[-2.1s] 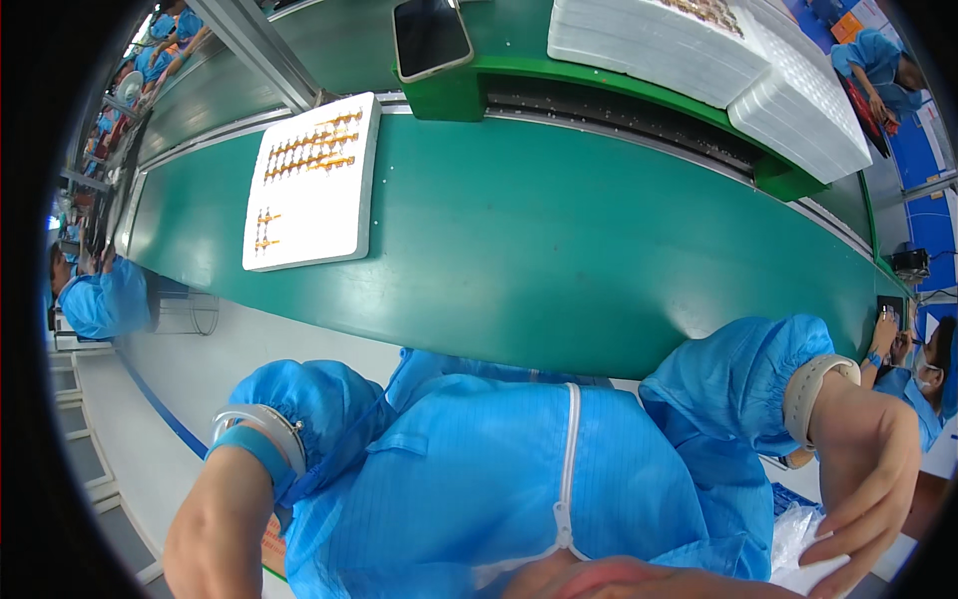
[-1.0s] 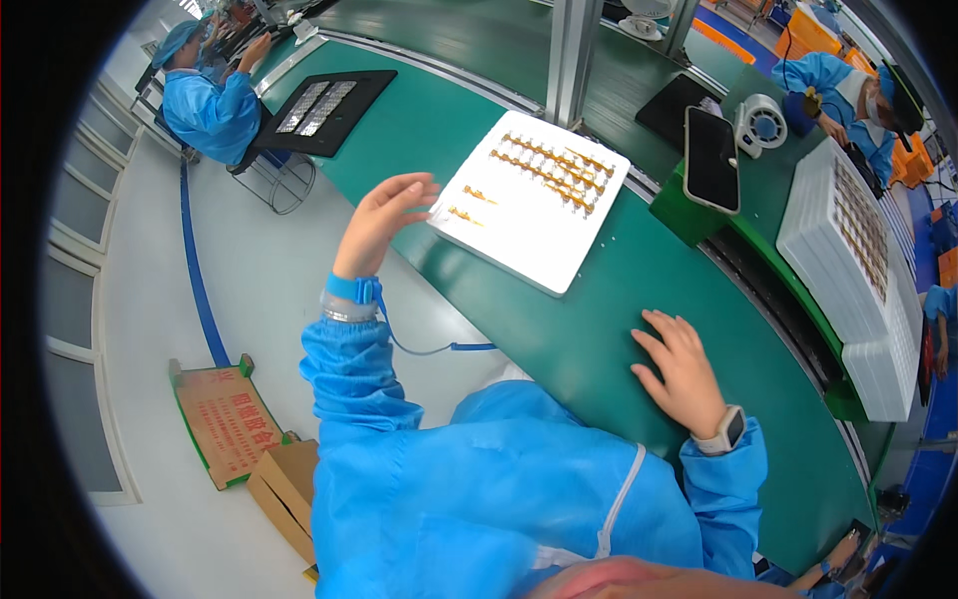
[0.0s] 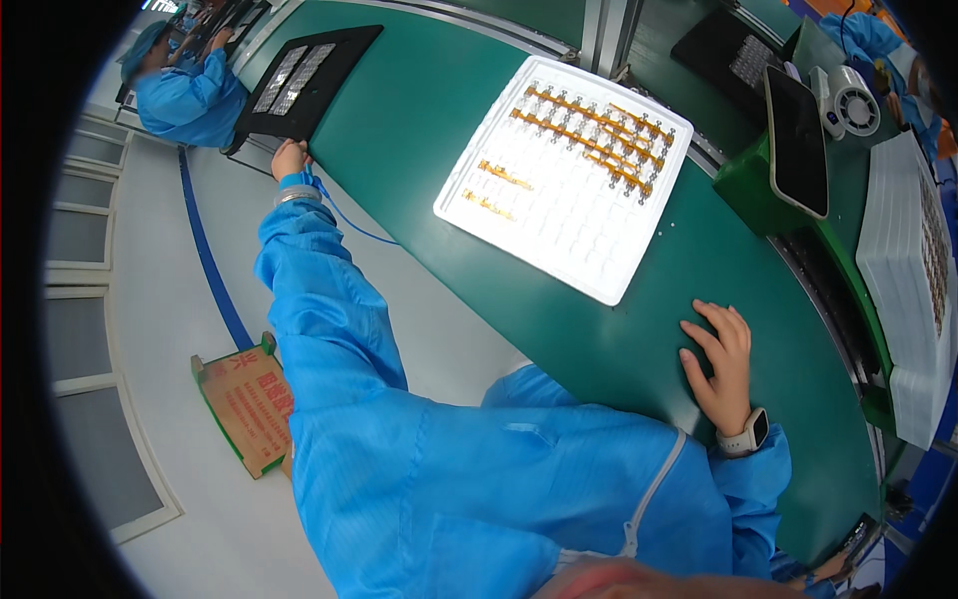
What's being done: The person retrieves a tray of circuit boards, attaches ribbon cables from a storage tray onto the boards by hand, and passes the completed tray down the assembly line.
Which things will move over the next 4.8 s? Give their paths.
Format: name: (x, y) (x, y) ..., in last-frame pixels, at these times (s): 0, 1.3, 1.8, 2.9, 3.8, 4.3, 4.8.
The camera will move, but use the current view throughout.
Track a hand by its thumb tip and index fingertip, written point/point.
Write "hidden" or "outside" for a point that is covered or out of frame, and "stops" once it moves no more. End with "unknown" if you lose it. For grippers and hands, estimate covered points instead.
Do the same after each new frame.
black tray of circuit boards: (304, 82) (317, 137) (305, 144) (721, 378) (726, 365) stops
left hand: (295, 139)/(297, 135) (268, 238)/(278, 228) (281, 212)/(289, 197) (605, 333)/(614, 263) (715, 361)/(766, 314) (738, 376)/(781, 331) (555, 150)/(566, 137)
right hand: (686, 352)/(685, 327) (688, 361)/(685, 337) (686, 350)/(684, 327) (793, 439)/(797, 414) (760, 380)/(782, 346) (771, 378)/(792, 345) (788, 373)/(800, 351)

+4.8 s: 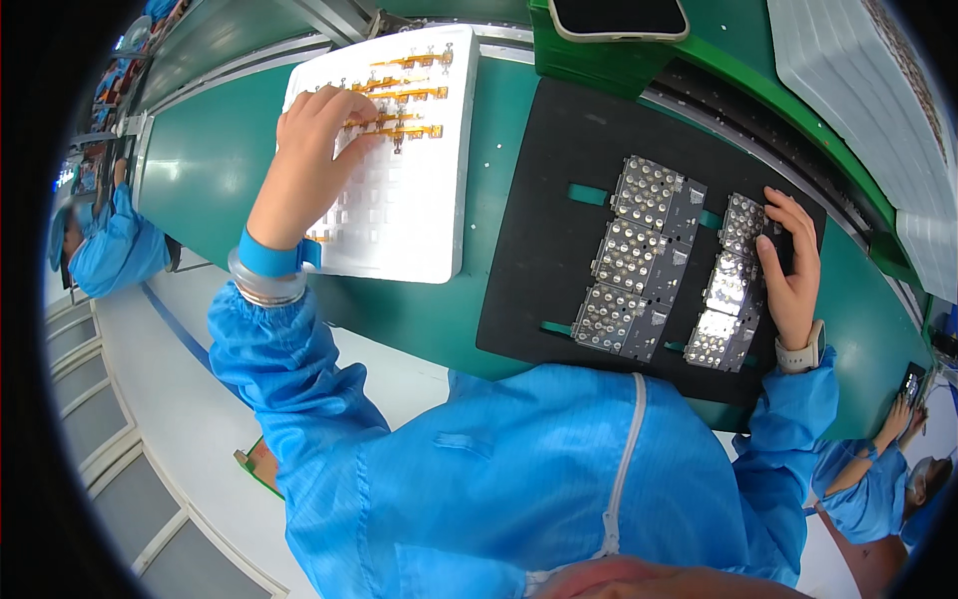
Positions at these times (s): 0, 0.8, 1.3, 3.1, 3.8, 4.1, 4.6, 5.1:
orange ribbon cable: hidden (381, 118) hidden (655, 348) (671, 355) (662, 340) (672, 350) (672, 350)
left hand: (363, 136)/(363, 119) (386, 131)/(385, 112) (626, 386)/(681, 380) (581, 359)/(636, 337) (640, 366)/(667, 343) (621, 339)/(645, 315) (607, 309)/(643, 275) (609, 307)/(663, 281)
right hand: (760, 243)/(765, 211) (753, 241)/(760, 211) (675, 330)/(606, 392) (660, 353)/(665, 361) (684, 359)/(677, 366) (677, 342)/(676, 349) (683, 296)/(685, 315) (700, 302)/(700, 303)

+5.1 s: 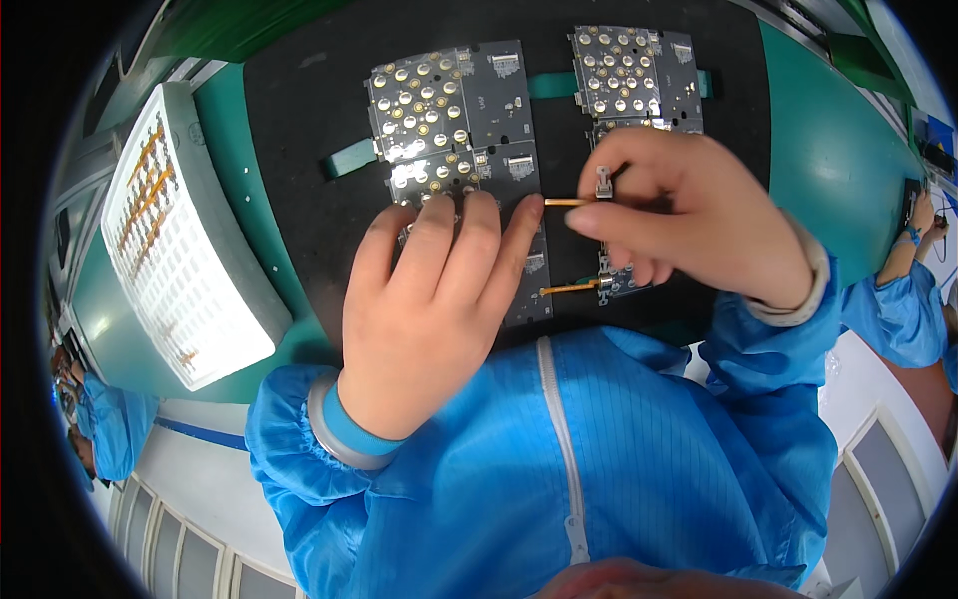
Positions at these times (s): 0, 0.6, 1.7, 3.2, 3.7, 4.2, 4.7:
orange ribbon cable: (576, 201) (558, 200) (505, 192) stops
orange ribbon cable: hidden hidden (561, 105) (499, 86) stops
orange ribbon cable: hidden hidden hidden (225, 197) (759, 150) (654, 67) (632, 71)
left hand: (469, 265)/(526, 198) (488, 223)/(503, 181) (446, 190)/(499, 110) (227, 223)/(212, 191) (721, 121)/(749, 105) (541, 53)/(574, 28) (529, 104)/(588, 55)
right hand: (590, 206)/(597, 202) (565, 196)/(548, 175) (558, 121)/(565, 112) (629, 126)/(592, 41) (757, 144)/(689, 104) (680, 63)/(662, 75) (627, 58)/(661, 94)

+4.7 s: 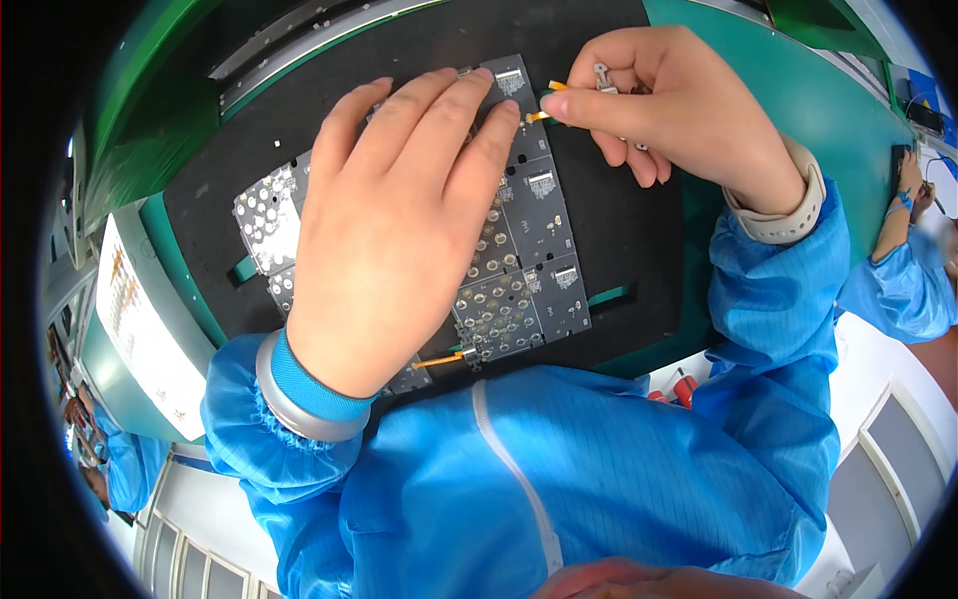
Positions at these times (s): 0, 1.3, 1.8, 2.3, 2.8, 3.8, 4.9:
black tray of circuit boards: (419, 217) (419, 217) (419, 217) (419, 217) (419, 217) (419, 217) (788, 205)
orange ribbon cable: (443, 359) hidden hidden hidden hidden hidden (768, 243)
orange ribbon cable: (439, 264) (439, 264) (439, 264) (439, 264) (439, 264) (439, 264) (795, 224)
orange ribbon cable: (412, 170) (412, 170) (412, 170) (412, 170) (412, 170) (412, 170) (818, 206)
orange ribbon cable: (557, 112) (599, 99) (599, 99) (599, 99) (599, 99) (599, 99) (836, 259)
orange ribbon cable: hidden (611, 210) (614, 204) (619, 199) (623, 195) (623, 195) (815, 277)
orange ribbon cable: hidden hidden hidden (622, 271) (625, 288) (627, 276) (793, 296)
left hand: (452, 171)/(503, 110) (536, 274)/(549, 247) (530, 274)/(573, 215) (555, 289)/(596, 254) (559, 332)/(581, 315) (556, 333)/(591, 276) (545, 365)/(578, 349)
right hand: (547, 102)/(592, 130) (617, 213)/(619, 219) (613, 195)/(622, 208) (638, 273)/(595, 213) (633, 296)/(641, 298) (633, 275)/(640, 276) (833, 276)/(825, 265)

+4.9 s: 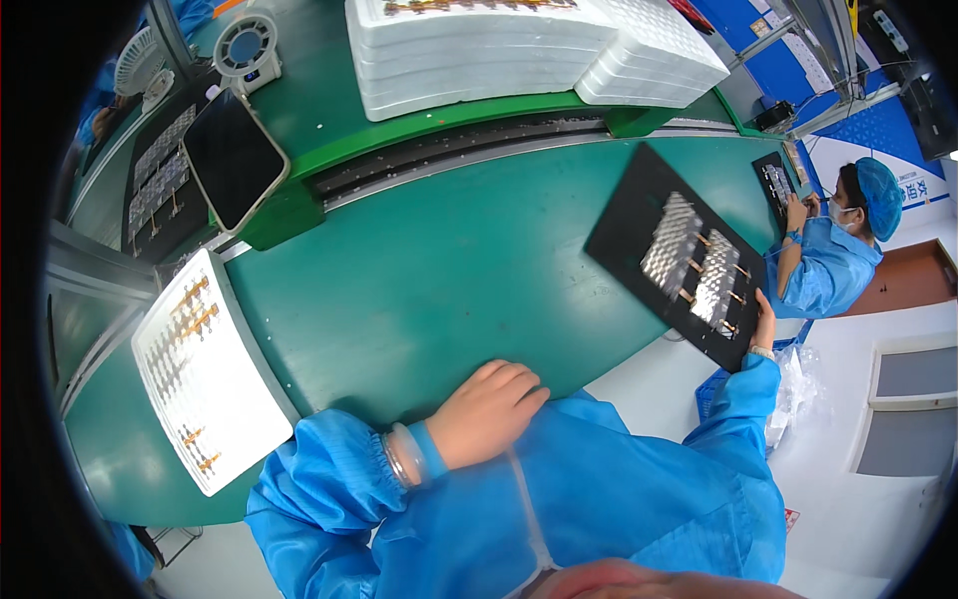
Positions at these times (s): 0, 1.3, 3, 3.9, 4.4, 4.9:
black tray of circuit boards: (686, 258) (704, 213) stops
left hand: (524, 416)/(545, 395) (450, 321)/(448, 314) (450, 337)/(451, 328) (451, 338)/(454, 337) (456, 344)/(453, 343) (457, 346)/(456, 338)
right hand: (754, 288)/(744, 286) (444, 297)/(420, 279) (455, 324)/(434, 306) (458, 325)/(449, 316) (460, 333)/(465, 326) (460, 330)/(467, 326)

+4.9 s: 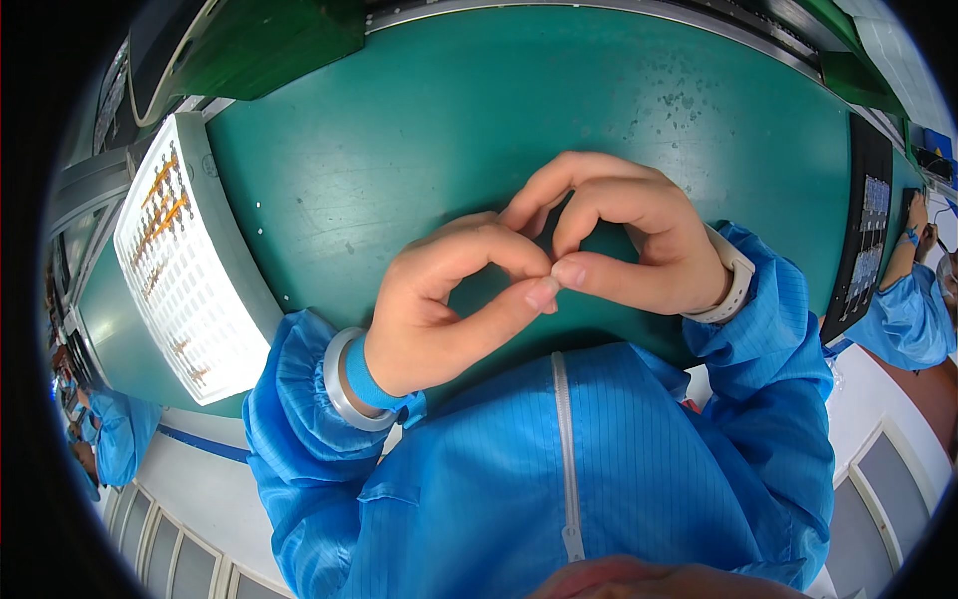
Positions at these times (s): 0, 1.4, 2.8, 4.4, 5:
left hand: (543, 295)/(545, 287) (536, 295)/(542, 293) (524, 290)/(532, 288) (534, 325)/(566, 294) (522, 315)/(548, 281)
right hand: (558, 279)/(569, 271) (551, 281)/(558, 275) (551, 278)/(548, 268) (553, 260)/(492, 217) (545, 262)/(489, 220)

